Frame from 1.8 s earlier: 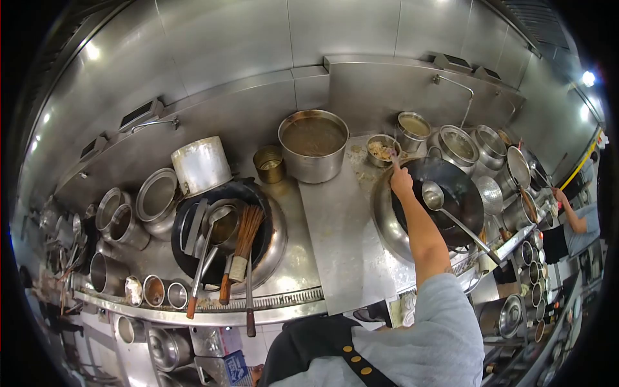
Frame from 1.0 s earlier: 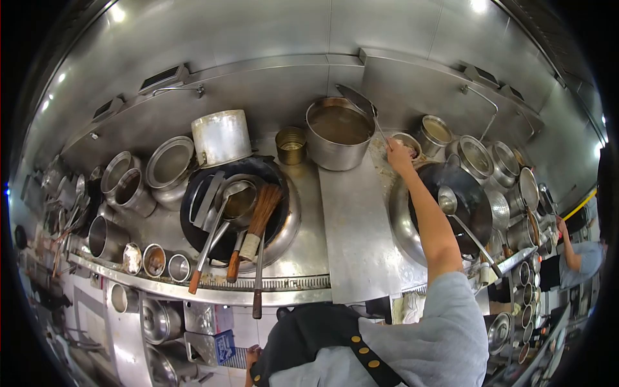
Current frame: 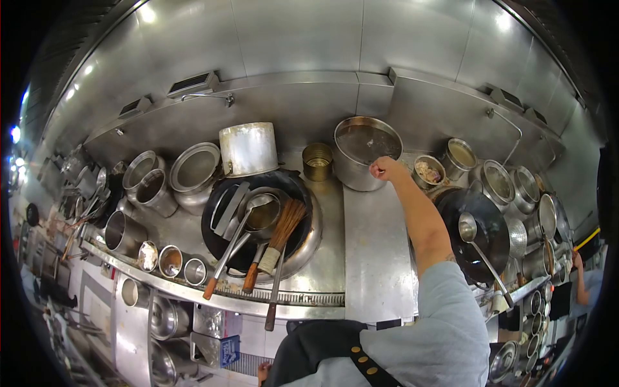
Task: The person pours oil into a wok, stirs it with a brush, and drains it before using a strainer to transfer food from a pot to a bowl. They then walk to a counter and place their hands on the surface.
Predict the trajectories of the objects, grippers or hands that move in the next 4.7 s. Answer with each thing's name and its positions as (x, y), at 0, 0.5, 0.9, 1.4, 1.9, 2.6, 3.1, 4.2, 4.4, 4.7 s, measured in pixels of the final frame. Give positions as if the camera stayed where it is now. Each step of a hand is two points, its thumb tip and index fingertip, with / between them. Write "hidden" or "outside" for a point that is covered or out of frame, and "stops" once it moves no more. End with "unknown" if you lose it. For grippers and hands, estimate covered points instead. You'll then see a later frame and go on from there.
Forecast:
round metal mesh skimmer: (361, 141) (361, 144) (374, 137) (384, 136) (372, 143) (363, 147) (398, 128) (386, 136) (378, 142) (372, 145)
left hand: (274, 360)/(274, 361) (268, 358)/(270, 360) (266, 354)/(267, 357) (275, 357)/(272, 354) (276, 364)/(278, 364) (268, 363)/(270, 361) (264, 352)/(266, 351) (271, 354)/(272, 355) (270, 358)/(270, 356) (273, 362)/(272, 360)
right hand: (372, 164)/(369, 165) (383, 167)/(382, 165) (399, 167)/(398, 166) (416, 164)/(414, 157) (403, 158)/(406, 162) (385, 165)/(389, 166) (422, 163)/(424, 165) (421, 160)/(418, 152) (414, 153)/(413, 149) (411, 143)/(411, 142)

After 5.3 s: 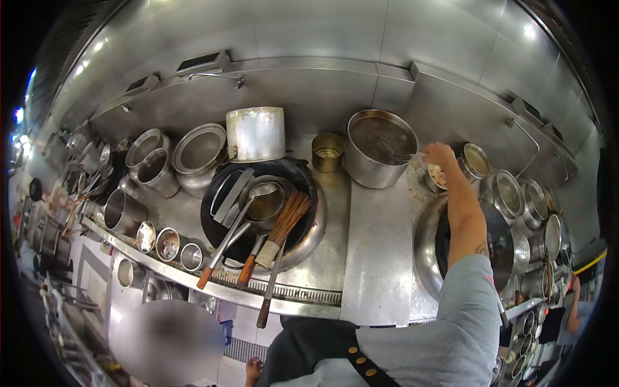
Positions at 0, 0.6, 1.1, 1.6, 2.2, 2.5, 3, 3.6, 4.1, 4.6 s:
round metal mesh skimmer: (385, 147) (378, 141) (410, 132) (443, 174) (400, 131) (390, 140) (385, 143) (375, 139) (431, 126) (446, 126)
right hand: (424, 159)/(427, 152) (430, 176)/(435, 176) (447, 191)/(447, 197) (463, 203)/(464, 196) (431, 174)/(431, 166) (414, 162)/(416, 162) (391, 164)/(391, 164) (402, 168)/(403, 169) (448, 173)/(446, 172) (457, 192)/(458, 181)

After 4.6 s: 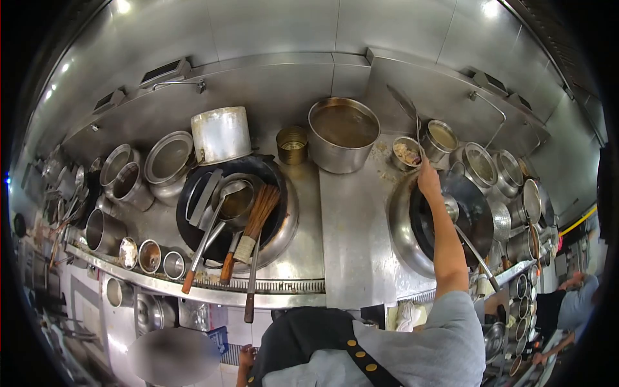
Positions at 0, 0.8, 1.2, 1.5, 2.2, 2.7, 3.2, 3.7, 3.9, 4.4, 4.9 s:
round metal mesh skimmer: (403, 104) (349, 121) (348, 128) (344, 129) (366, 111) (422, 136) (436, 49) (424, 94) (402, 169) (346, 312) (377, 383)
left hand: (251, 344)/(252, 342) (260, 355)/(261, 356) (258, 357)/(257, 354) (260, 358)/(258, 355) (246, 342)/(248, 343) (246, 341)/(246, 340) (259, 360)/(261, 361) (258, 353)/(256, 349) (250, 347)/(249, 342) (257, 357)/(258, 352) (258, 347)/(259, 342)
right hand: (423, 165)/(423, 154) (394, 123)/(394, 124) (396, 130)/(396, 123) (388, 142)/(389, 135) (407, 159)/(409, 167) (424, 164)/(425, 153) (439, 106)/(441, 94) (423, 157)/(425, 145) (411, 229)/(413, 210) (390, 351)/(373, 339) (417, 383)/(408, 381)

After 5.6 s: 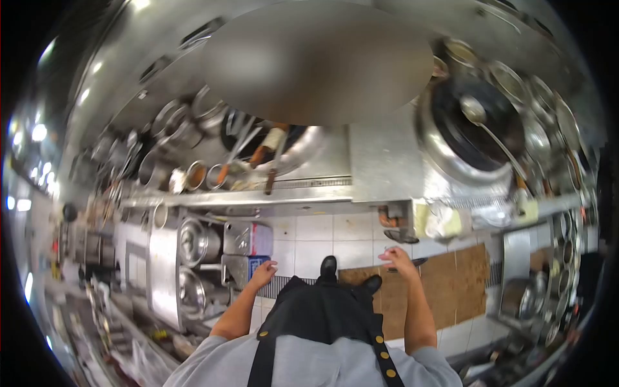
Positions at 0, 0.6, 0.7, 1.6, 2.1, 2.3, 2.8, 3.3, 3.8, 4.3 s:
round metal mesh skimmer: (414, 263) (251, 251) (229, 260) (118, 144) (153, 100) (153, 123) (145, 93) (145, 56) (151, 71) (124, 81)
left hand: (275, 268)/(276, 263) (249, 301)/(250, 299) (246, 300)/(247, 298) (225, 307)/(225, 305) (215, 302)/(219, 302) (207, 296)/(211, 297) (205, 284)/(209, 284) (197, 281)/(200, 281) (208, 286)/(209, 286) (215, 286)/(216, 284)
right hand: (387, 250)/(385, 250) (276, 270)/(272, 270) (253, 271)/(251, 272) (137, 155)/(138, 154) (157, 121)/(158, 120) (155, 129)/(154, 129) (156, 94)/(156, 92) (160, 77)/(161, 71) (153, 84)/(152, 84) (105, 82)/(110, 75)

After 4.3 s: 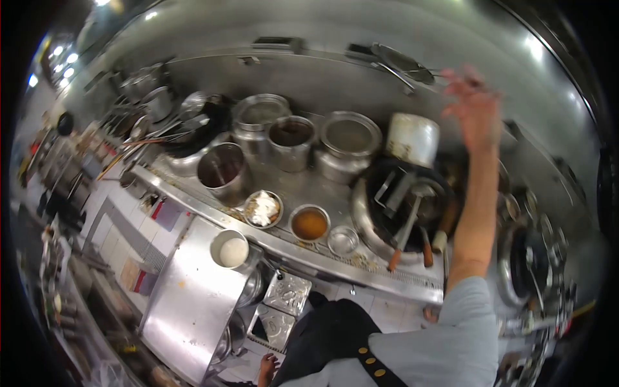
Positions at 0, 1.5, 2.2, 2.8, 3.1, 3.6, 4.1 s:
round metal mesh skimmer: (402, 64) (466, 341) (451, 346) (451, 346) hidden hidden hidden
left hand: (275, 354)/(273, 350) (386, 359)/(382, 352) (401, 335)/(401, 334) (461, 363)/(461, 360) (478, 364)/(477, 361) (489, 357)/(488, 358) (498, 369)/(497, 369)
right hand: (491, 85)/(464, 64) (469, 341)/(462, 348) outside outside outside outside unknown

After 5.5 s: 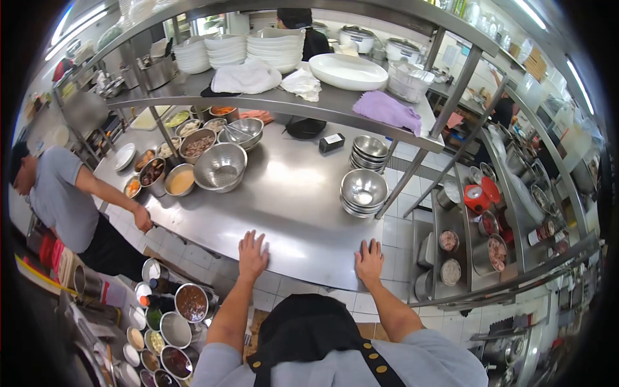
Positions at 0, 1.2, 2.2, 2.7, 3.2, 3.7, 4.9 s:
left hand: (266, 249)/(262, 234) (257, 233)/(253, 224) stops

